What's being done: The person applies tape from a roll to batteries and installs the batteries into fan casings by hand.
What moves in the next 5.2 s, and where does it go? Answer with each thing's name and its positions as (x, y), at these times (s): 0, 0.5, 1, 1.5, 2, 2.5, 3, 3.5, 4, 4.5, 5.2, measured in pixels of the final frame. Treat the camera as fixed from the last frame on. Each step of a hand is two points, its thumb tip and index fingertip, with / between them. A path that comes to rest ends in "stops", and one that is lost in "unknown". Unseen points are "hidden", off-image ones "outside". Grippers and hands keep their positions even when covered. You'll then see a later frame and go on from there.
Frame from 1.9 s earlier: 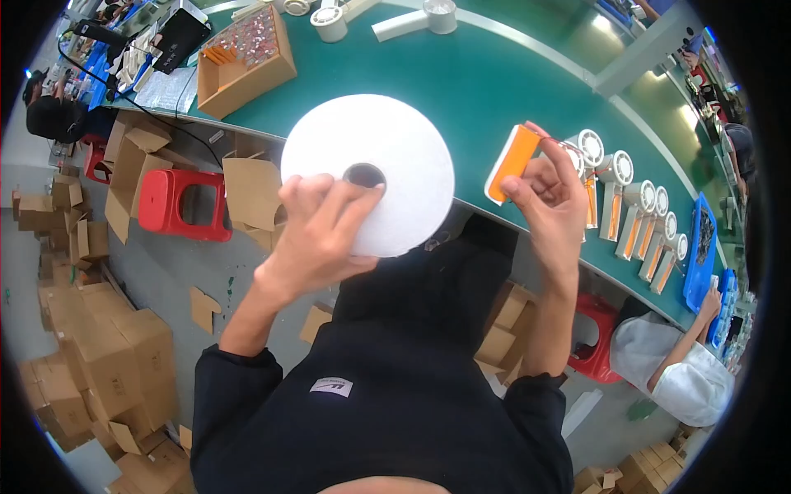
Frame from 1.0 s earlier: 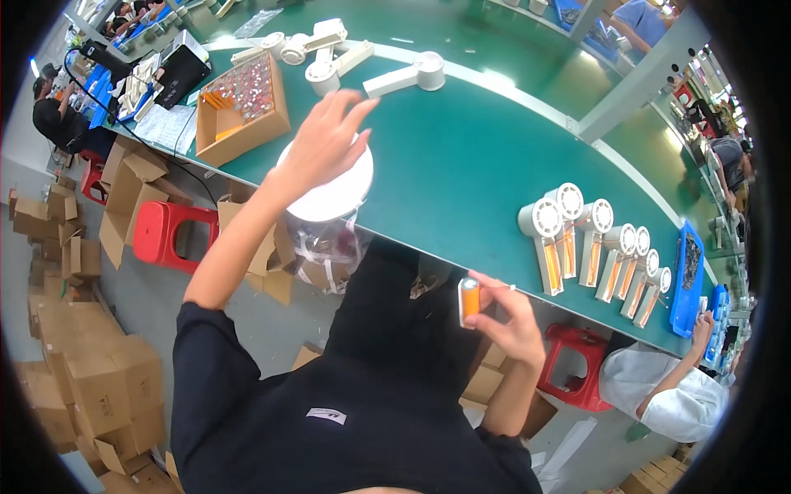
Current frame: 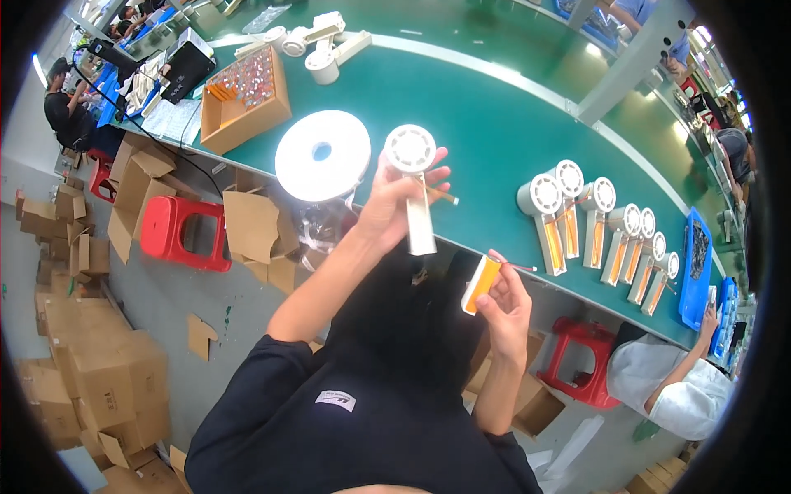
orange battery: (481, 284) (501, 299) (453, 306) (449, 298) (478, 279) (506, 235) (505, 245) (515, 248) (487, 241) (481, 247) (456, 229)
white fan casing: (414, 180) (448, 206) (455, 212) (457, 206) (459, 198) (457, 197) (440, 188) (434, 185) (430, 182) (430, 186) (460, 196)
left hand: (421, 189)/(413, 132) (460, 220)/(427, 149) (467, 230)/(422, 159) (473, 201)/(444, 153) (452, 176)/(440, 150) (463, 177)/(464, 154) (473, 184)/(469, 157) (476, 184)/(473, 157) (481, 190)/(476, 160) (476, 190)/(474, 165) (463, 200)/(463, 166)
right hand: (474, 296)/(490, 252) (492, 310)/(515, 268) (438, 332)/(465, 272) (434, 326)/(458, 267) (472, 292)/(496, 248) (495, 254)/(520, 214) (495, 267)/(513, 226) (499, 267)/(526, 229) (486, 264)/(484, 219) (490, 258)/(478, 222) (451, 256)/(468, 228)

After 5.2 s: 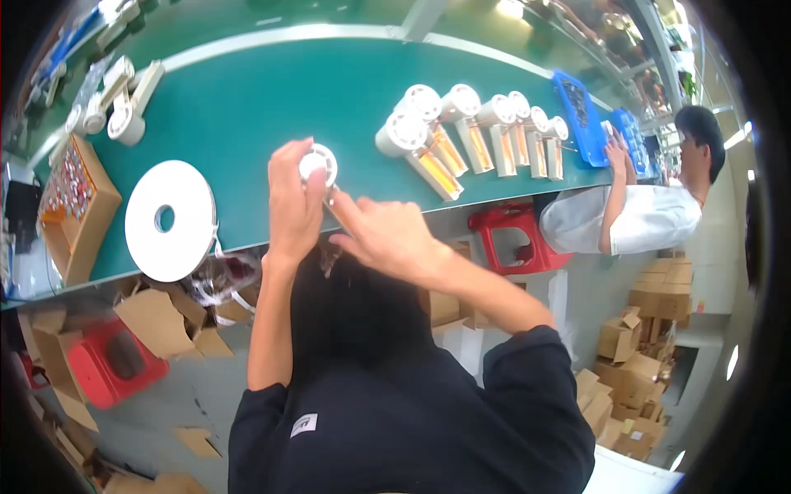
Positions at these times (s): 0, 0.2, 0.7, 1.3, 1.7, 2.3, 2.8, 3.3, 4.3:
white tape roll: (169, 220) (169, 220) (169, 220) (169, 220) (169, 220) (169, 220) (169, 220) (172, 203) (199, 247)
orange battery: (336, 210) (420, 218) hidden hidden hidden hidden hidden hidden hidden
white fan casing: (325, 183) (426, 181) (511, 108) (501, 110) stops
orange battery: hidden hidden hidden hidden (73, 197) (41, 232) (258, 278) (296, 270) (325, 247)
left hand: (327, 179)/(310, 145) (339, 199)/(306, 137) (332, 180)/(314, 144) (71, 214)/(62, 205) (79, 200)/(66, 185) (50, 223)/(35, 217) (263, 306)/(235, 274) (189, 273)/(172, 219) (260, 290)/(203, 256)
right hand: (346, 239)/(347, 202) (409, 219)/(418, 186) (492, 134)/(505, 112) (524, 166)/(528, 156) (526, 181)/(533, 167) (515, 180)/(534, 168) (269, 295)/(253, 264) (296, 295)/(289, 266) (314, 276)/(312, 221)

